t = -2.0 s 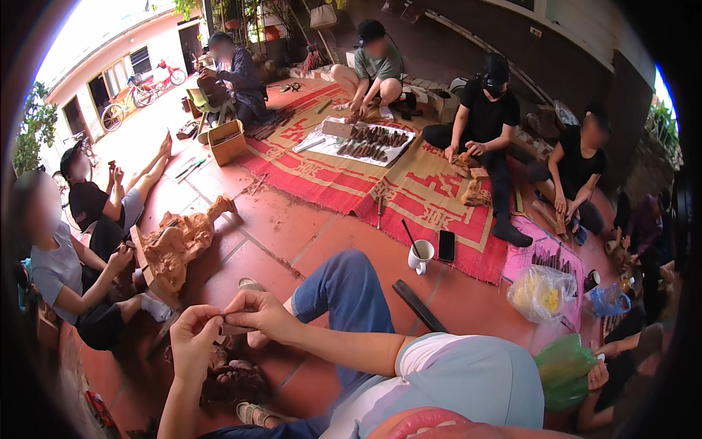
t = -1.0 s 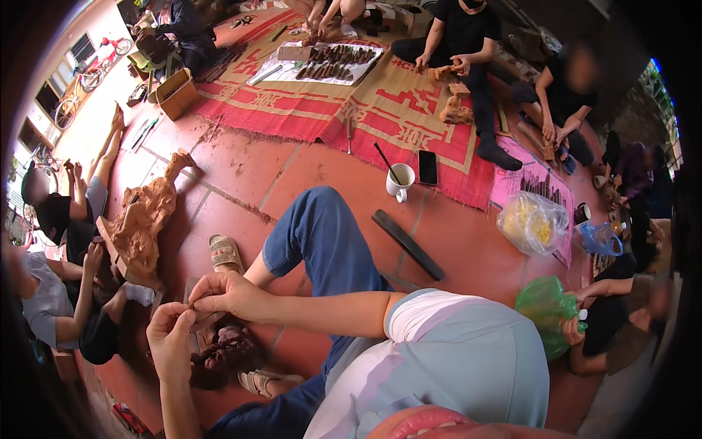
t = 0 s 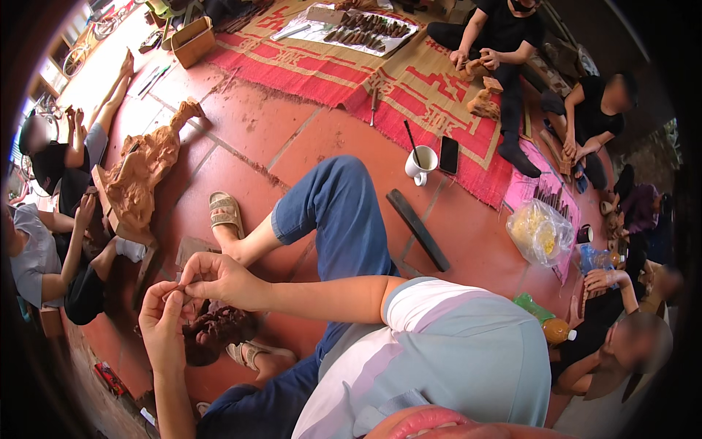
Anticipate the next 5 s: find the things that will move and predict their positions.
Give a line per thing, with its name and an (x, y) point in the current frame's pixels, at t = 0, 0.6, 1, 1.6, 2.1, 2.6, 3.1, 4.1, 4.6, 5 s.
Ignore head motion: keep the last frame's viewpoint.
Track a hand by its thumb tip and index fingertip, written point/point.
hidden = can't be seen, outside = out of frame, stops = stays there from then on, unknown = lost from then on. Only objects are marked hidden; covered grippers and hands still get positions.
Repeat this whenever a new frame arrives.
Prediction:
dark reddish-brown carved wooden statue: (214, 330) (214, 330) (214, 330) (214, 330) (189, 365) (181, 365) (182, 358) (191, 360) (188, 358) (181, 359)
small folded piece of sandpaper: (181, 288) (181, 292) (184, 301) (216, 276) (229, 303) (225, 316) (259, 303) (244, 327) (221, 313) (196, 339)
left hand: (177, 295)/(174, 285) (181, 302)/(176, 294) (184, 309)/(175, 301) (159, 340)/(148, 323) (140, 380)/(131, 374) (137, 364)/(127, 360) (141, 354)/(125, 350) (127, 357)/(118, 349) (127, 344)/(116, 331) (130, 354)/(120, 347)
right hand: (188, 290)/(186, 281) (189, 291)/(184, 285) (191, 302)/(185, 296) (223, 275)/(222, 275) (234, 300)/(231, 298) (233, 306)/(230, 307) (258, 297)/(250, 301) (250, 322)/(242, 321) (229, 309)/(226, 308) (204, 333)/(201, 330)

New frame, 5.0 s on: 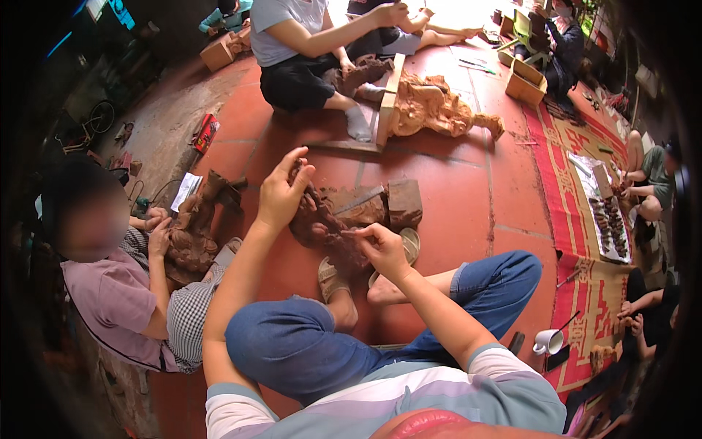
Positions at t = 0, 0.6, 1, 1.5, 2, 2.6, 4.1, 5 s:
small folded piece of sandpaper: (348, 233) (347, 232) (343, 230) (345, 228) (372, 237) (365, 230) (377, 228) (359, 230)
right hand: (359, 238)/(361, 235) (352, 239)/(356, 237) (350, 237)/(355, 236) (354, 236)/(358, 237) (375, 240)/(382, 243) (370, 237)/(372, 233) (375, 228)/(374, 226) (364, 231)/(363, 228)

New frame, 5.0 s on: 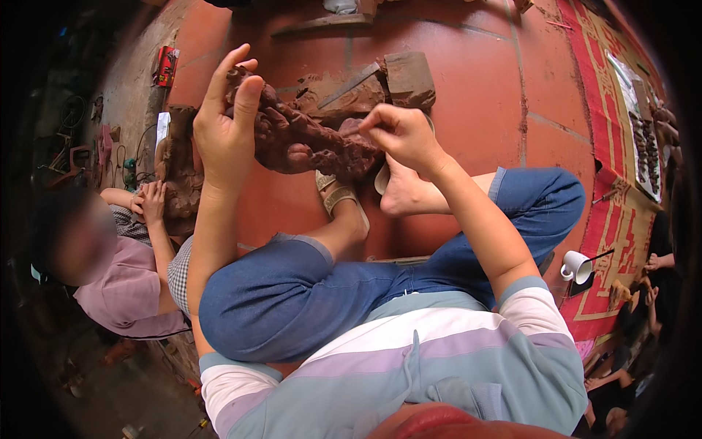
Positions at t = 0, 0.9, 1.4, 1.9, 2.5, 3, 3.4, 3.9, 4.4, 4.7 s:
dark reddish-brown carved wooden statue: (301, 138) (305, 138) (309, 134) (295, 135) (292, 134) (285, 134) (297, 137) (288, 133) (303, 136) (308, 133)
small folded piece of sandpaper: (352, 132) (358, 103) (362, 108) (292, 134) (302, 125) (297, 116) (330, 109) (291, 126) (335, 111) (342, 107)
left hand: (256, 77)/(247, 51) (249, 79)/(242, 54) (239, 80)/(243, 54) (242, 80)/(245, 54) (231, 79)/(247, 53) (236, 78)/(248, 53) (238, 81)/(248, 55) (242, 74)/(254, 52) (237, 79)/(247, 53) (233, 75)/(245, 53)
right hand: (359, 133)/(357, 128) (363, 110)/(359, 105) (364, 109)/(361, 107) (322, 120)/(318, 117) (333, 121)/(337, 118) (328, 127)/(320, 116) (350, 115)/(344, 109) (334, 130)/(321, 122) (352, 117)/(344, 111) (346, 111)/(337, 106)

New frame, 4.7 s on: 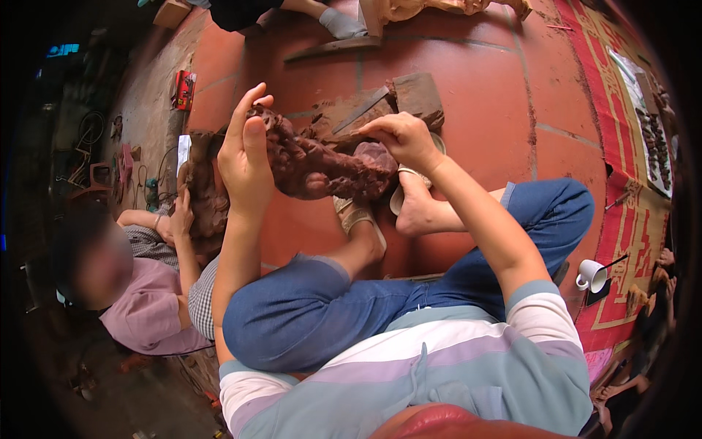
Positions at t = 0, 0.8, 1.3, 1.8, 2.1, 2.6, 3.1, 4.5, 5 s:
dark reddish-brown carved wooden statue: (318, 165) (303, 164) (301, 167) (302, 167) (304, 165) (301, 164) (299, 164) (317, 164) (305, 169)
small folded piece of sandpaper: (350, 135) (304, 152) (345, 167) (307, 151) (308, 154) (311, 161) (319, 163) (358, 111) (310, 161)
left hand: (246, 116)/(255, 91) (235, 116)/(264, 86) (231, 110)/(265, 81) (231, 111)/(269, 89) (229, 110)/(270, 88) (227, 107)/(268, 87) (232, 107)/(271, 87) (233, 109)/(270, 88) (226, 108)/(268, 88)
right hand: (354, 138)/(345, 135) (332, 155)/(317, 151) (362, 168)/(346, 160) (344, 167)/(322, 158) (345, 166)/(322, 161) (341, 166)/(321, 160) (346, 174)/(336, 167) (363, 118)/(375, 116) (337, 145)/(345, 143)

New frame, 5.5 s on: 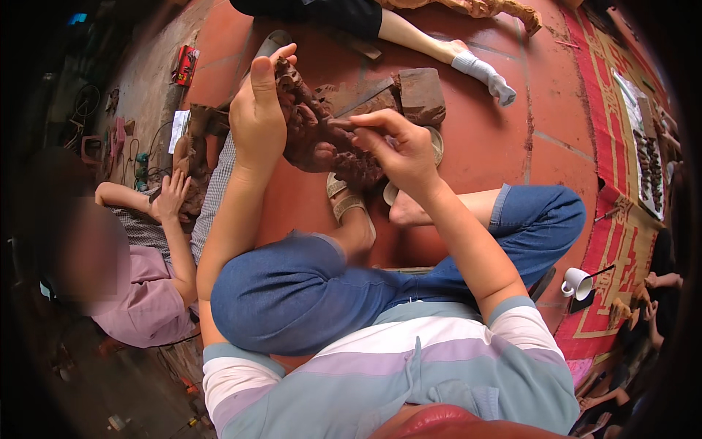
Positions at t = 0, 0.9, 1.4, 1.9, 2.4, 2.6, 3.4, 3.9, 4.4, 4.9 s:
small folded piece of sandpaper: (340, 123) (333, 133) (322, 116) (346, 145) (321, 95) (365, 90) (293, 112) (341, 70) (313, 108) (345, 53)
left hand: (254, 59)/(293, 54) (266, 53)/(299, 49) (266, 53)/(301, 52) (244, 59)/(288, 51) (239, 68)/(292, 63) (242, 66)/(290, 60) (230, 83)/(276, 72) (230, 81)/(280, 69) (242, 74)/(290, 66) (244, 79)/(289, 72)
right hand: (361, 133)/(355, 124) (345, 140)/(341, 133) (346, 133)/(334, 126) (354, 140)/(348, 138) (334, 88)/(338, 91) (360, 85)/(362, 83) (320, 105)/(319, 106) (335, 74)/(333, 74) (331, 103)/(323, 101) (348, 62)/(344, 58)

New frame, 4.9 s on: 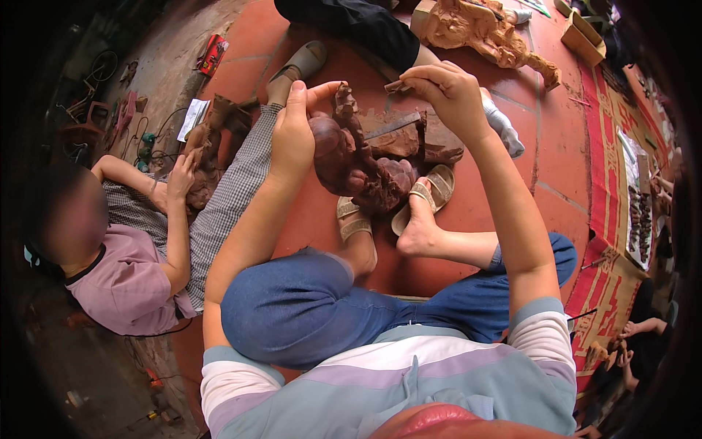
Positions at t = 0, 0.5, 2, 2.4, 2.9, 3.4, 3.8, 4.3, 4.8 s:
dark reddish-brown carved wooden statue: (353, 162) (356, 163) (353, 162) (354, 161) (349, 160) (345, 162) (337, 164) (346, 159) (343, 163)
small folded piece of sandpaper: (394, 86) (356, 107) (352, 104) (403, 90) (349, 117) (357, 109) (332, 130) (368, 148) (336, 127)
right hand: (395, 95)/(392, 90) (372, 92)/(378, 93) (373, 94)/(376, 98) (399, 91)/(402, 93) (370, 125)/(371, 121) (372, 121)/(370, 112) (361, 134)/(357, 127) (376, 147)/(373, 143) (364, 129)/(361, 123)

